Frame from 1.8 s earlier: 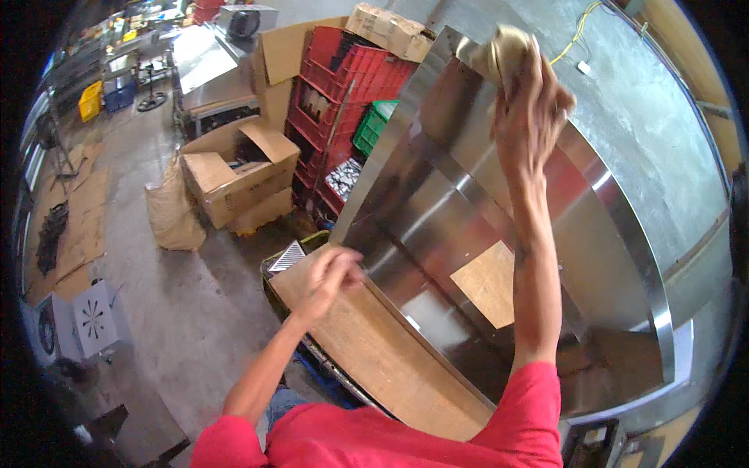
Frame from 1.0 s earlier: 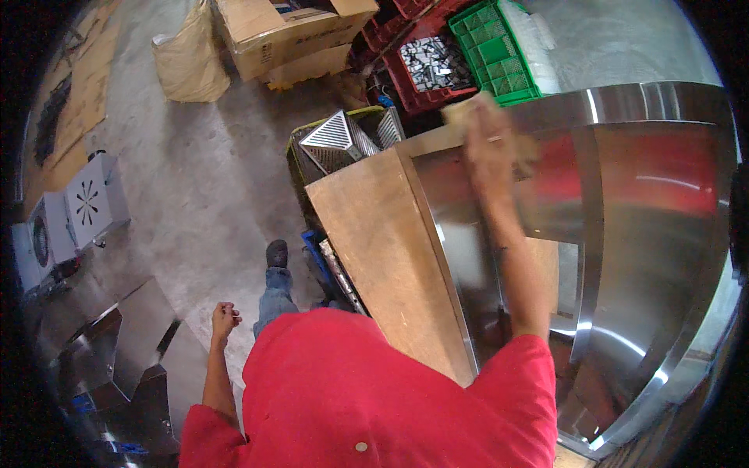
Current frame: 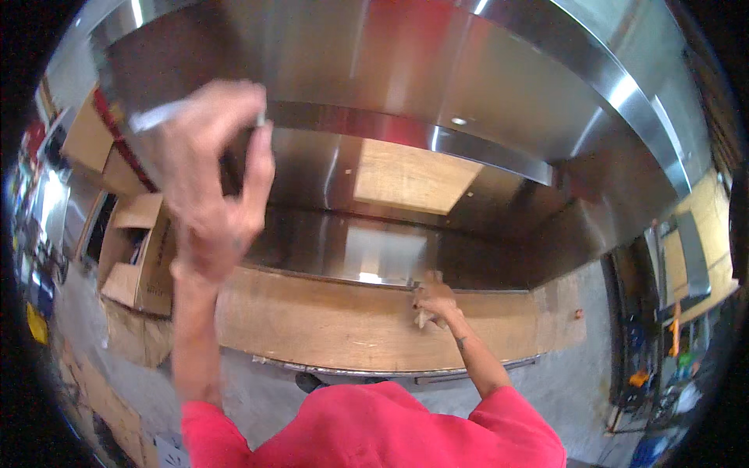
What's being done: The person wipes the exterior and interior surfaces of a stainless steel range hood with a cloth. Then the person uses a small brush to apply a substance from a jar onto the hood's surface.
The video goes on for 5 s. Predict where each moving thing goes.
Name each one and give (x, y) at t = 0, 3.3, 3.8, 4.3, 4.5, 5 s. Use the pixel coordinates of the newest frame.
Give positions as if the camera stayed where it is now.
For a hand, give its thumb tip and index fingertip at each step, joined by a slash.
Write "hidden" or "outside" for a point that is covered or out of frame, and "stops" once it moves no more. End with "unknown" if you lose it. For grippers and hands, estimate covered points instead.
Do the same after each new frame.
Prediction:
beige cloth: (428, 298) (577, 271) (555, 281) (559, 242) (453, 245) (234, 183)
stainless steel range hood: (415, 146) hidden hidden hidden (389, 193) (344, 190)
right hand: (410, 300)/(415, 277) (578, 248)/(593, 230) (588, 245)/(595, 239) (548, 229)/(553, 221) (455, 214)/(467, 197) (219, 185)/(215, 162)

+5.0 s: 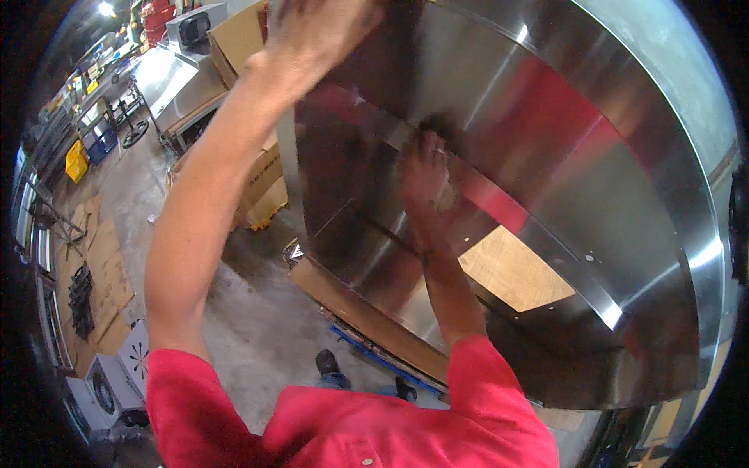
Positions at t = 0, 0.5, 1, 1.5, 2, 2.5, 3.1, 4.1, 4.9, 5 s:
beige cloth: (431, 164) (389, 141) (448, 428) (509, 460) (541, 412) (556, 388) (557, 400) (557, 400) hidden hidden
stainless steel range hood: (503, 216) (515, 227) (485, 157) stops
small jar with red rim: hidden hidden hidden (581, 407) (581, 407) (581, 407) (575, 412) outside (417, 437) (391, 421)
small thin brush: hidden hidden hidden hidden hidden hidden hidden outside (420, 418) (410, 406)
left hand: outside outside (459, 286)/(459, 258) (500, 461)/(499, 452) (533, 413)/(528, 401) (543, 397)/(538, 384) (564, 414)/(563, 403) outside (408, 418)/(390, 409) (391, 403)/(372, 388)
right hand: (406, 156)/(414, 137) (360, 142)/(361, 125) (450, 400)/(450, 394) (521, 452)/(519, 444) outside (534, 463)/(529, 464) (559, 440)/(556, 439) outside (426, 415)/(426, 414) (406, 394)/(403, 393)

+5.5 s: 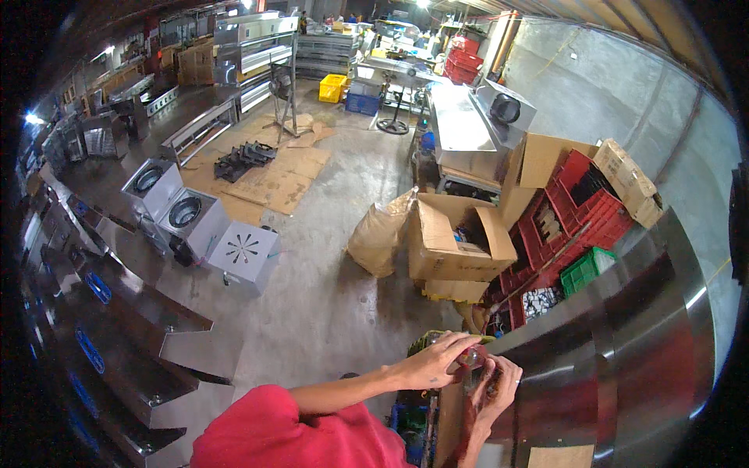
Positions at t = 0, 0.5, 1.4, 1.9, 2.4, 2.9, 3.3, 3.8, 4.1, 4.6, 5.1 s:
small jar with red rim: (472, 358) (506, 331) (519, 324) (502, 324) (501, 325) (497, 322) (495, 322) (494, 323) (497, 311) (509, 311) (514, 313)
small thin brush: (493, 431) (525, 350) (634, 276) (687, 215) (686, 217) (687, 217) (686, 217) (687, 219) (633, 262) (520, 318) (533, 319)
left hand: (457, 374)/(480, 336) (493, 354)/(512, 315) (503, 347)/(522, 314) (488, 349)/(505, 318) (487, 348)/(504, 319) (483, 348)/(501, 318) (482, 346)/(498, 319) (482, 347)/(498, 317) (486, 337)/(501, 307) (492, 342)/(516, 301) (495, 344)/(518, 302)
right hand: (491, 362)/(491, 360) (531, 355)/(529, 353) (694, 253)/(696, 250) (692, 222)/(697, 215) (690, 223)/(696, 218) (693, 224)/(697, 219) (693, 222)/(697, 218) (693, 225)/(697, 219) (676, 238)/(676, 237) (520, 336)/(522, 316) (543, 328)/(544, 319)

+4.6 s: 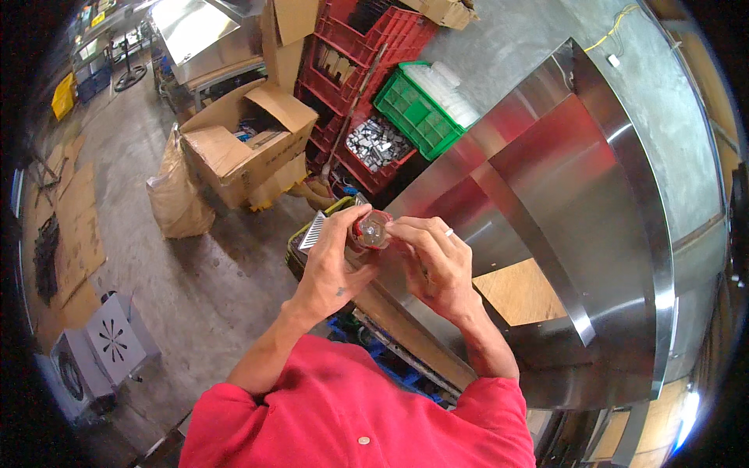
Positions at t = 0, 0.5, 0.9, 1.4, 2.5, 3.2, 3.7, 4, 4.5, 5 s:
small thin brush: (390, 227) (409, 222) (597, 67) (585, 56) hidden (398, 233) (596, 82) (588, 68) stops
left hand: (373, 260)/(368, 206) (378, 260)/(372, 205) (382, 255)/(368, 212) (380, 264)/(367, 221) (370, 261)/(359, 212) (379, 262)/(371, 211) (383, 255)/(369, 212) (370, 252)/(359, 211) stops
right hand: (403, 242)/(394, 229) (429, 224)/(425, 216) (612, 85)/(619, 85) (593, 70)/(603, 64) (560, 125)/(570, 122) (414, 242)/(407, 229) (608, 99)/(615, 101) (598, 78)/(608, 81) stops

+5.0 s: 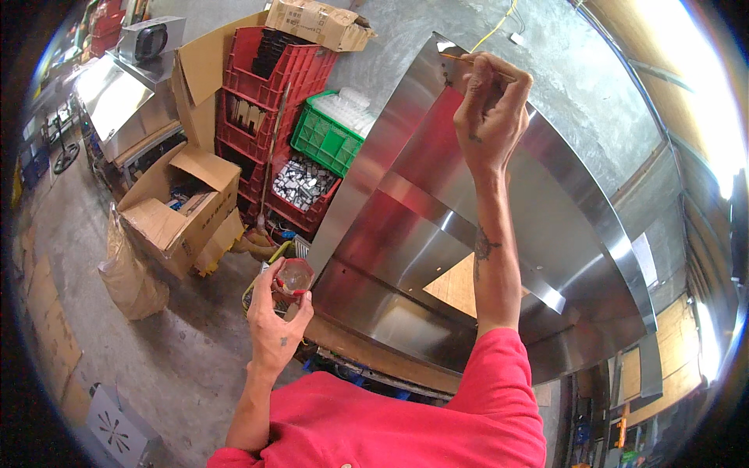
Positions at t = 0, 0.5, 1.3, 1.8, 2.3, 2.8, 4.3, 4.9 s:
small jar with red rim: (293, 277) (295, 277) (307, 274) (310, 276) stops
small thin brush: (461, 58) (460, 69) (318, 269) (477, 71) (466, 70) (464, 70) (472, 82) (466, 81)
left hand: (306, 296)/(281, 263) (306, 296)/(284, 260) (314, 297)/(293, 253) (321, 296)/(298, 259) stops
right hand: (473, 65)/(486, 62) (481, 77)/(493, 75) (336, 276)/(324, 268) (500, 86)/(509, 84) (483, 74)/(491, 75) (477, 75)/(488, 74) (487, 90)/(500, 89) (478, 86)/(490, 87)

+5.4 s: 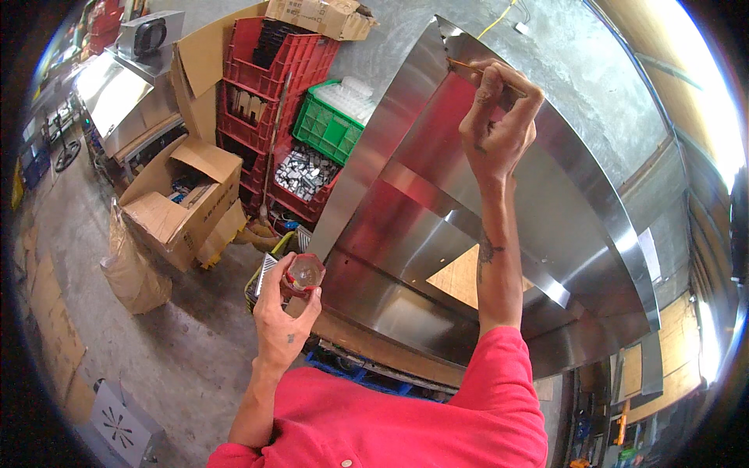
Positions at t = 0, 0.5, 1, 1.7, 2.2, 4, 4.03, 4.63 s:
small thin brush: (470, 67) (470, 66) (414, 144) (338, 255) (484, 78) (467, 81) stops
right hand: (485, 72)/(498, 73) (482, 72)/(496, 72) (361, 243)/(368, 226) (353, 253)/(351, 247) (506, 86)/(515, 89) (475, 87)/(489, 80) (475, 87)/(489, 80) (477, 81)/(492, 76)

